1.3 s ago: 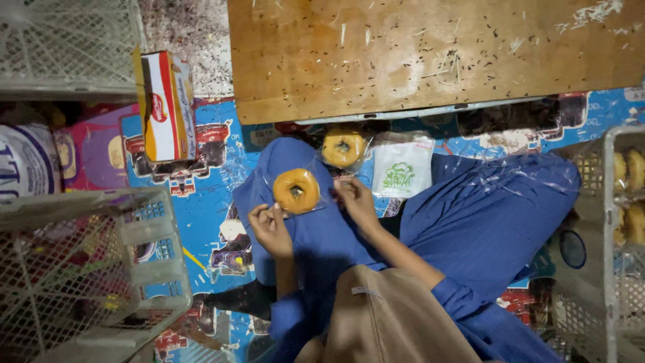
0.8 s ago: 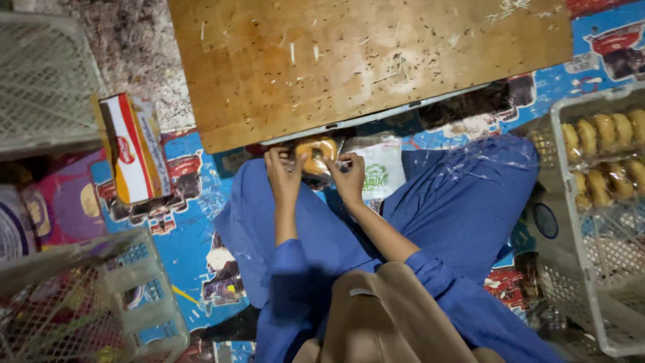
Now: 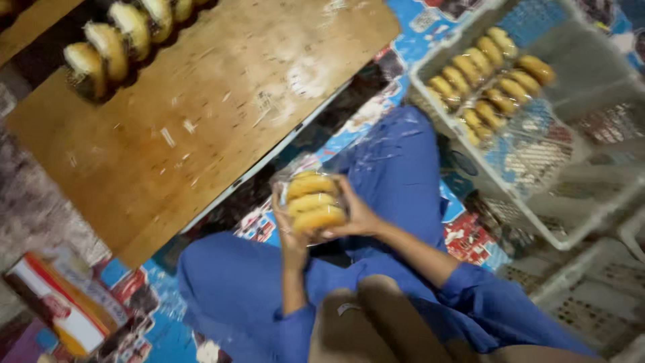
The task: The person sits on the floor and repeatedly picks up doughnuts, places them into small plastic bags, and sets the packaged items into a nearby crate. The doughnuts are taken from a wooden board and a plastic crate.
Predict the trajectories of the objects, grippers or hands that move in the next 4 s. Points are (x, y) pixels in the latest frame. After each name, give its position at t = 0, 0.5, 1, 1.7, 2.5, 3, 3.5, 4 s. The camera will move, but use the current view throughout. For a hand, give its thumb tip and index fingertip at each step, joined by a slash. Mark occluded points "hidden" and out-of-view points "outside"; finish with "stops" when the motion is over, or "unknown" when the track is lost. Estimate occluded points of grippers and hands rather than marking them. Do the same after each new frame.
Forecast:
stack of bagged doughnuts: (314, 203) (388, 193) (388, 188) (572, 145) (498, 157) stops
clear plastic bag with green logo: (306, 194) (306, 194) (306, 194) (306, 194) (306, 194) (300, 188) (292, 174) (198, 232)
left hand: (314, 226)/(281, 188) (389, 236)/(352, 164) (374, 218)/(352, 157) (351, 190)/(369, 159) (294, 206)/(272, 198) (301, 204)/(281, 201) (332, 210)/(330, 188) (174, 237)/(183, 209)
right hand: (324, 236)/(329, 174) (390, 228)/(401, 168) (384, 227)/(395, 160) (538, 172)/(585, 129) (380, 151)/(378, 145) (300, 178)/(297, 174) (307, 201)/(283, 179) (226, 281)/(189, 246)

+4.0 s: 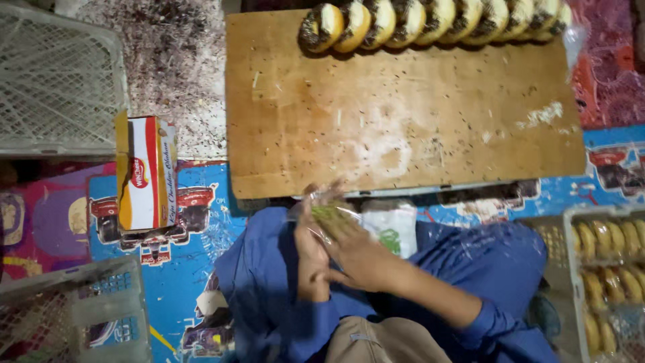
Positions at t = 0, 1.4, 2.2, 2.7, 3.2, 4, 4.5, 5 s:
chocolate and cheese topped doughnut: (321, 28) (385, 265) (420, 283) (384, 278) (361, 253) (415, 331) (403, 326) (341, 254)
clear plastic bag with green logo: (326, 217) (323, 251) (336, 250) (374, 277) (362, 259) (423, 340) (415, 333) (341, 257)
left hand: (300, 204)/(318, 185) (273, 254)/(313, 212) (289, 251)/(330, 213) (330, 279)/(358, 220) (351, 270)/(350, 221) (400, 299)/(398, 295) (396, 306)/(399, 300) (344, 305)/(325, 274)
right hand: (319, 273)/(315, 223) (388, 302)/(416, 263) (416, 316)/(453, 286) (393, 317)/(419, 280) (391, 299)/(424, 297) (427, 323)/(419, 312) (414, 302)/(419, 291) (357, 294)/(372, 262)

